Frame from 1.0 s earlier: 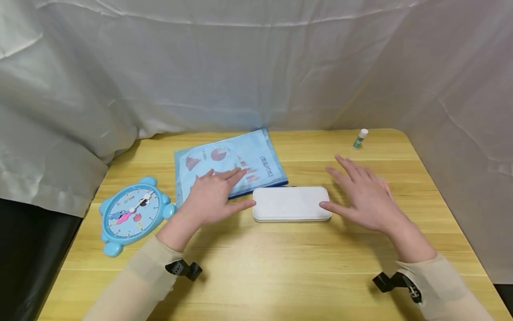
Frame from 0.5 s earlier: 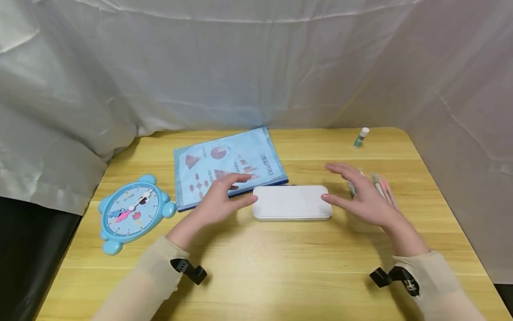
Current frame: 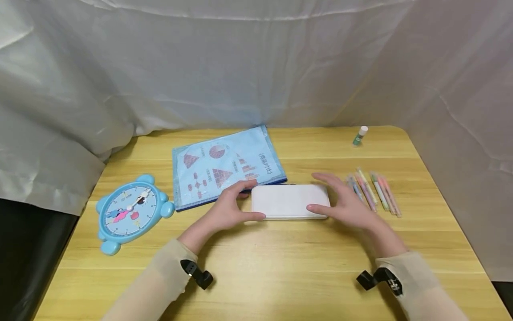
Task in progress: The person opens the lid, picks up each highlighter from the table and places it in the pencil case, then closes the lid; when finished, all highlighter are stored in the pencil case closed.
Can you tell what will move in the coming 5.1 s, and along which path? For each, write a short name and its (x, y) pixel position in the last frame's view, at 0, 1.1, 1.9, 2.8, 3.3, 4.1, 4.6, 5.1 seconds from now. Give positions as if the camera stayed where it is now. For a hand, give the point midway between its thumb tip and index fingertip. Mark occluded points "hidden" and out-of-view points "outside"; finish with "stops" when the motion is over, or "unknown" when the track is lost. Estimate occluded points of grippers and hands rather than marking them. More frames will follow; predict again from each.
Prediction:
right hand: (312, 191) (301, 200) (301, 201) (306, 192) (314, 180) (323, 167) stops

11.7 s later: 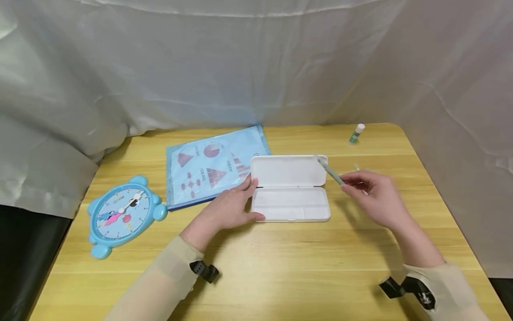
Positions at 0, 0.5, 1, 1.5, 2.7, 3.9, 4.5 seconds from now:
gray-green highlighter: (332, 173) (303, 181) (292, 190) (284, 199) stops
right hand: (341, 183) (317, 187) (303, 193) (295, 199) (306, 194) (361, 196) (364, 202)

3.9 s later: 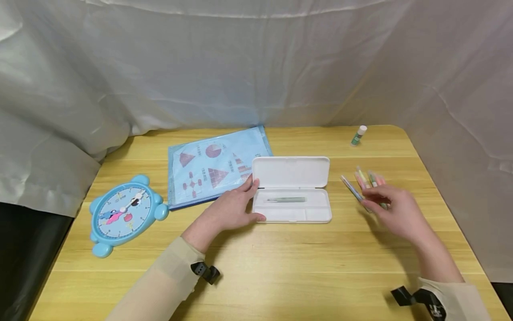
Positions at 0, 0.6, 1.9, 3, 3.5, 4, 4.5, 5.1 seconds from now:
blue highlighter: (354, 192) (355, 193) (348, 184) (295, 196) (287, 204) stops
right hand: (362, 199) (366, 205) (363, 196) (311, 198) (301, 203) (301, 202) (322, 195) (365, 195)

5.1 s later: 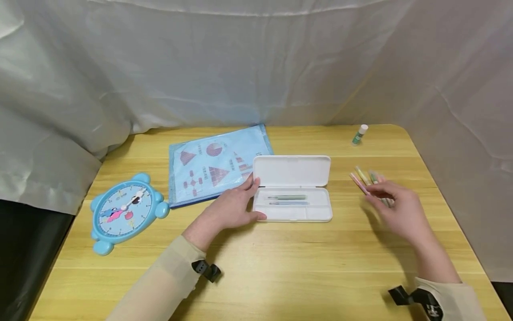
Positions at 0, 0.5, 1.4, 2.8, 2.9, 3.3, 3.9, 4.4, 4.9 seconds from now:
pink and purple highlighter: (362, 186) (365, 189) (357, 191) (287, 191) stops
right hand: (366, 194) (374, 200) (367, 199) (302, 192) (300, 193) (297, 195) (299, 195) (321, 189) (357, 189)

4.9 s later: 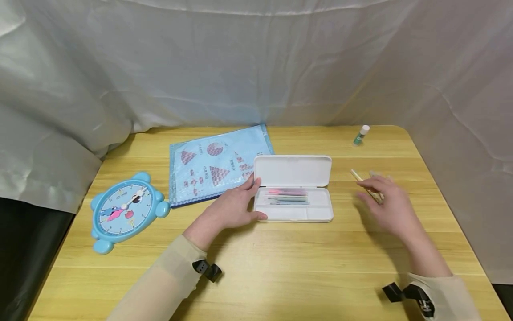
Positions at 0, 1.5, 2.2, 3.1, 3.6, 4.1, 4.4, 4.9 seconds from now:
yellow highlighter: (366, 185) (358, 187) (335, 179) (290, 191) (287, 195) stops
right hand: (358, 190) (370, 197) (349, 184) (306, 192) (301, 194) (300, 195) (300, 195) (322, 192)

